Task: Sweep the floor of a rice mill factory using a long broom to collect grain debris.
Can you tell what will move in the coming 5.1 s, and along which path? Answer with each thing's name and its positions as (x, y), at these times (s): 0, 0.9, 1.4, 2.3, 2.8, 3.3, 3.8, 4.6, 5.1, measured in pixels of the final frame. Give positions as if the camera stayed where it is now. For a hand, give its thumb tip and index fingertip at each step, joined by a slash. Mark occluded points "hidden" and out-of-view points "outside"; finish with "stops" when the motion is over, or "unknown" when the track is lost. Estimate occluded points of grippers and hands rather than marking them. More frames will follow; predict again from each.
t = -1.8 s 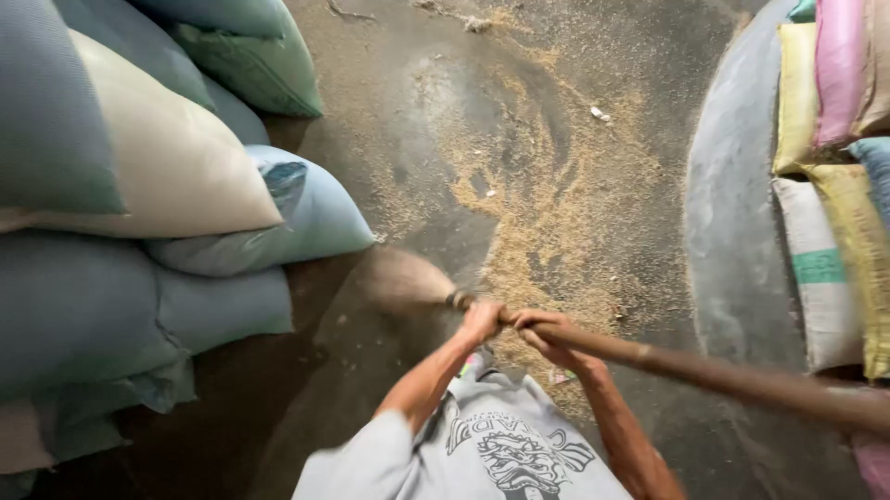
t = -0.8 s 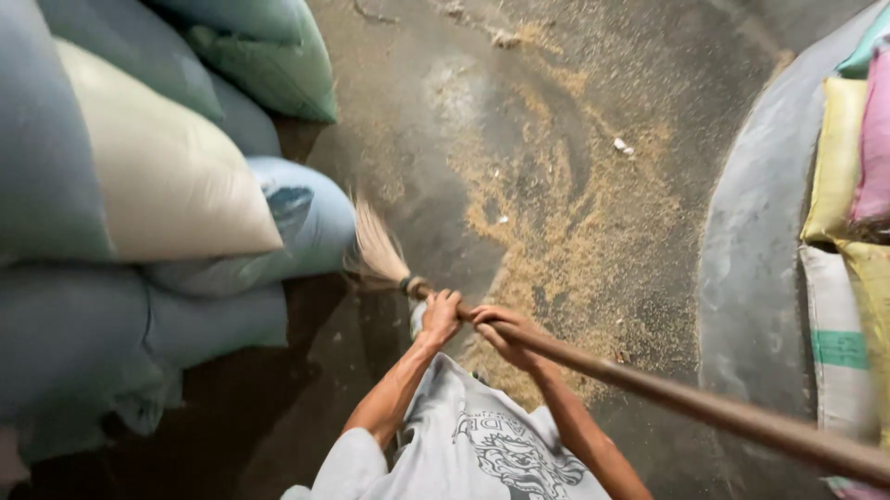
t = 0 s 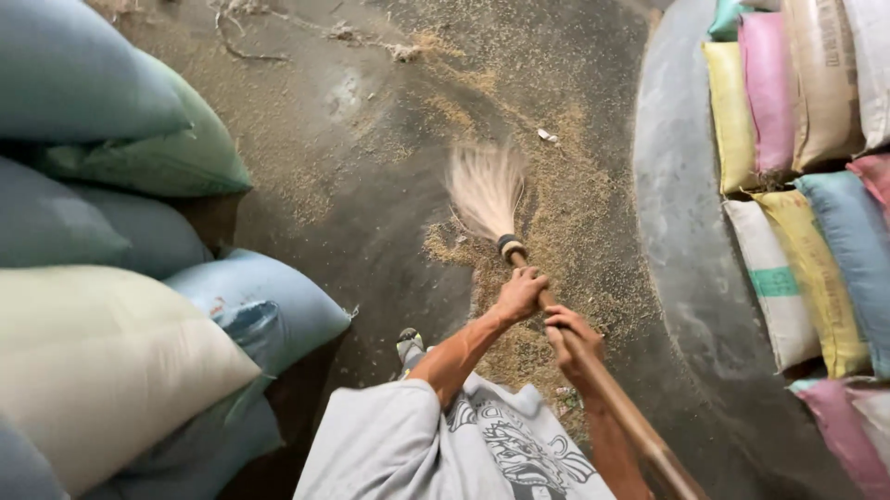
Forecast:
long-handled stick broom: (553, 310) (437, 254) (538, 185) (394, 135) (431, 155) (428, 96) (354, 106) (507, 46) outside
pale string with frayed tuft: (396, 50) (396, 50) (396, 50) (396, 50) (396, 50) (396, 50) (396, 50) outside (420, 2)
left hand: (542, 301)/(547, 284) (380, 263)/(377, 250) (523, 183)/(521, 166) (337, 175)/(329, 171) (415, 162)/(413, 149) (440, 110)/(435, 96) (327, 107)/(315, 110) (497, 78)/(498, 64) (465, 3)/(460, 1)
right hand: (549, 328)/(548, 320) (401, 255)/(396, 253) (531, 180)/(526, 173) (349, 129)/(343, 130) (389, 123)/(385, 117) (414, 66)/(415, 64) (313, 81)/(304, 76) (510, 9)/(507, 5) outside

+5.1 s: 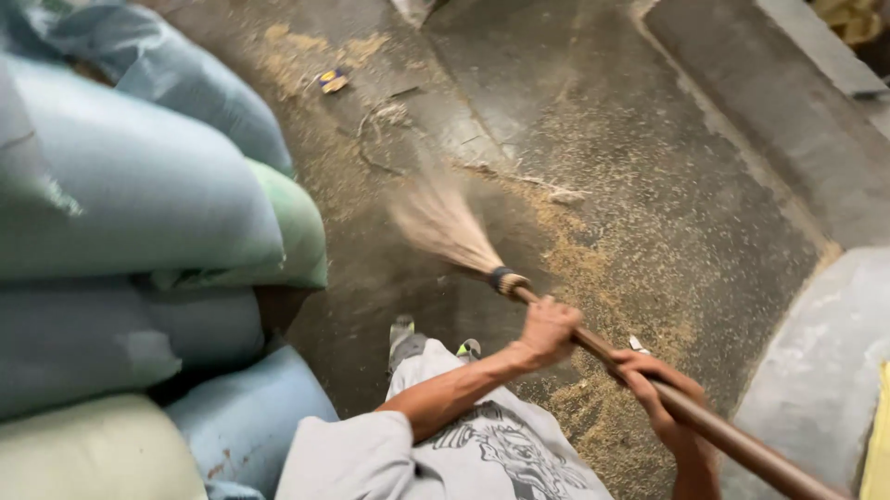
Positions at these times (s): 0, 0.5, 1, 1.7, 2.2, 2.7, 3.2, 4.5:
long-handled stick broom: (601, 350) (490, 291) (523, 261) (562, 294) (452, 213) (489, 204) (620, 213) (428, 112)
pale string with frayed tuft: (559, 194) (559, 194) (559, 194) (550, 163) (535, 96) stops
curved piece of twine: (366, 153) (366, 153) (366, 153) (366, 153) (366, 153) (366, 153) (478, 20) outside
left hand: (576, 336)/(571, 329) (438, 313)/(437, 305) (485, 257)/(486, 249) (547, 295)/(552, 286) (410, 230)/(408, 225) (448, 205)/(447, 199) (597, 229)/(598, 224) (396, 153)/(392, 148)
right hand: (636, 373)/(626, 361) (445, 295)/(441, 294) (490, 240)/(487, 237) (567, 292)/(566, 286) (412, 194)/(409, 192) (454, 176)/(451, 174) (637, 181)/(634, 181) (408, 49)/(404, 54)

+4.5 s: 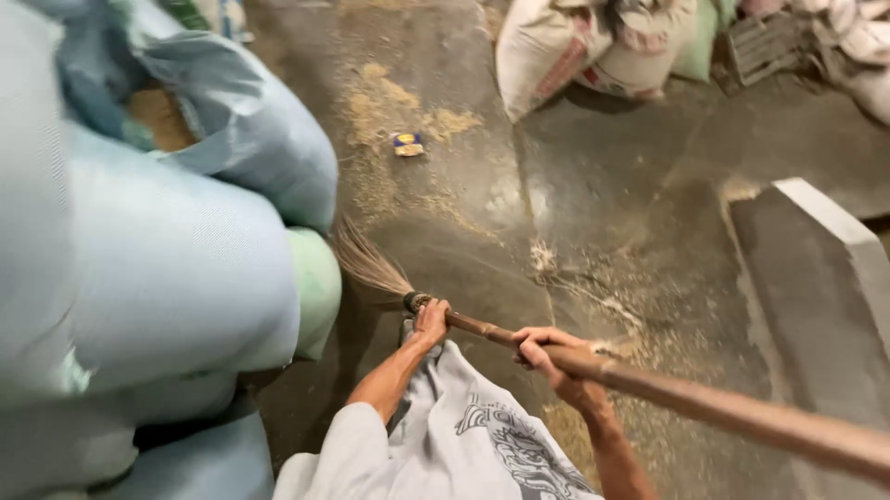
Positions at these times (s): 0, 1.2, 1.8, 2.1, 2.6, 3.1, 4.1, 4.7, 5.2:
long-handled stick broom: (509, 339) (527, 240) (507, 255) (588, 297) (638, 257) (526, 129) (575, 157) (479, 59) (376, 52)
blue and yellow wrapper: (407, 144) (407, 144) (407, 144) (506, 76) (522, 131) stops
left hand: (452, 316)/(449, 308) (503, 238)/(505, 229) (470, 243)/(462, 236) (554, 299)/(559, 288) (621, 253)/(619, 242) (474, 130)/(467, 129) (556, 196)/(566, 186) (473, 92)/(476, 78) (340, 32)/(327, 28)
right hand: (529, 345)/(520, 339) (680, 304)/(670, 304) (524, 234)/(518, 230) (651, 304)/(644, 300) (787, 367)/(767, 353) (584, 111)/(576, 111) (612, 109)/(611, 111) (471, 15)/(467, 13) outside

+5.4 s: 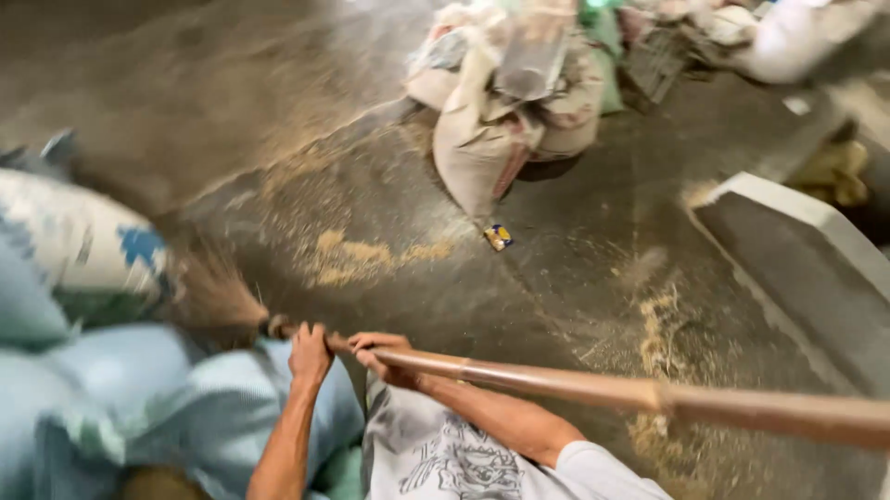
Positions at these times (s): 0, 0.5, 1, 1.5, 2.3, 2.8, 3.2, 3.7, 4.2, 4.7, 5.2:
long-handled stick broom: (403, 358) (474, 406) (566, 406) (411, 319) (511, 384) (595, 436) (497, 351) (311, 271) (424, 308) (459, 284) (314, 164)
red and yellow wrapper: (240, 315) (240, 315) (240, 315) (285, 293) (408, 232) (646, 320) (653, 368) stops
left hand: (337, 337)/(326, 330) (439, 379)/(441, 369) (554, 404)/(555, 393) (356, 320)/(351, 310) (469, 361)/(472, 351) (580, 413)/(584, 401) (483, 328)/(473, 319) (276, 253)/(266, 252) (404, 303)/(409, 295) (457, 302)/(464, 294) (301, 187)/(297, 174)
right hand: (364, 356)/(358, 352) (454, 385)/(452, 376) (597, 443)/(590, 431) (394, 313)/(386, 310) (491, 360)/(487, 353) (603, 442)/(602, 438) (517, 367)/(511, 362) (269, 252)/(268, 249) (385, 260)/(385, 258) (452, 261)/(452, 260) (296, 132)/(292, 137)

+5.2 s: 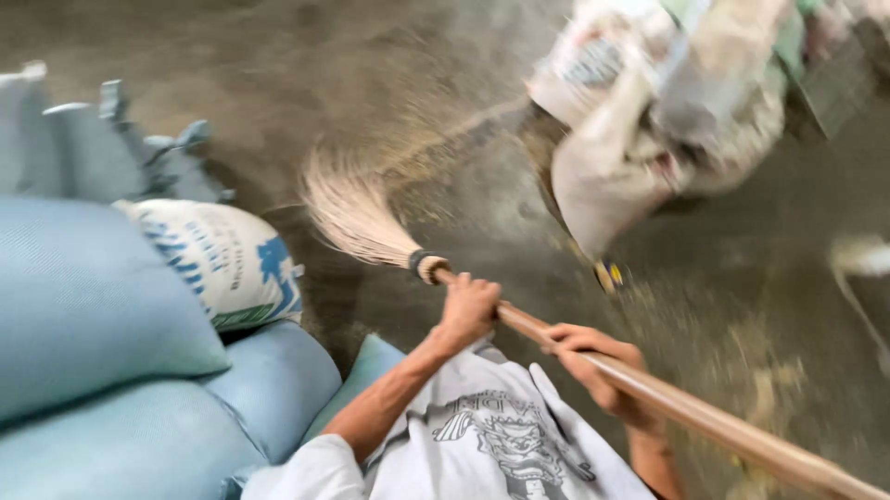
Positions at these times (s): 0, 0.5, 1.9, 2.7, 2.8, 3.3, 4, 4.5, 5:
long-handled stick broom: (540, 332) (491, 302) (414, 211) (516, 292) (531, 298) (457, 179) (299, 113) (361, 219) (366, 161)
left hand: (493, 312)/(490, 299) (437, 285)/(438, 275) (383, 189)/(377, 182) (505, 296)/(511, 285) (523, 307)/(529, 297) (454, 192)/(452, 180) (296, 125)/(297, 118) (378, 235)/(389, 231) (378, 180)/(393, 172)
right hand: (567, 354)/(559, 353) (472, 293)/(468, 289) (389, 191)/(385, 181) (515, 273)/(517, 264) (536, 282)/(538, 275) (463, 178)/(459, 177) (250, 70)/(252, 68) (326, 176)/(332, 176) (323, 133)/(326, 131)

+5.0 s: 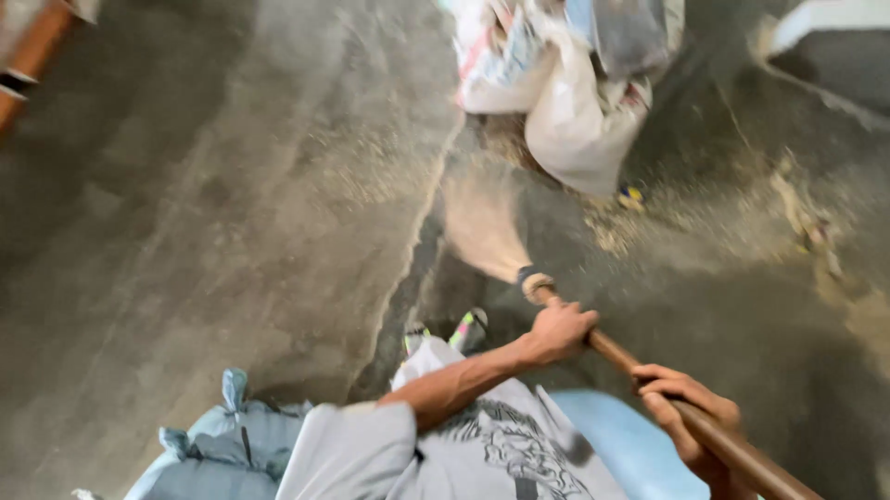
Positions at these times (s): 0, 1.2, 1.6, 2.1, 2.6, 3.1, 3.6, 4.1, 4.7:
long-handled stick broom: (619, 357) (447, 250) (525, 298) (435, 220) (387, 194) (458, 243) (493, 271) (492, 263) (632, 354)
left hand: (581, 342)/(585, 325) (447, 260)/(448, 249) (514, 294)/(518, 284) (415, 214)/(419, 199) (337, 195)/(337, 187) (446, 218)/(452, 213) (490, 264)/(505, 257) (466, 244)/(464, 238) (587, 322)/(588, 316)
right hand: (651, 395)/(645, 389) (455, 249)/(449, 246) (516, 296)/(516, 291) (431, 233)/(429, 229) (351, 174)/(347, 169) (438, 203)/(439, 199) (478, 249)/(482, 248) (505, 255)/(505, 252) (653, 338)/(652, 332)

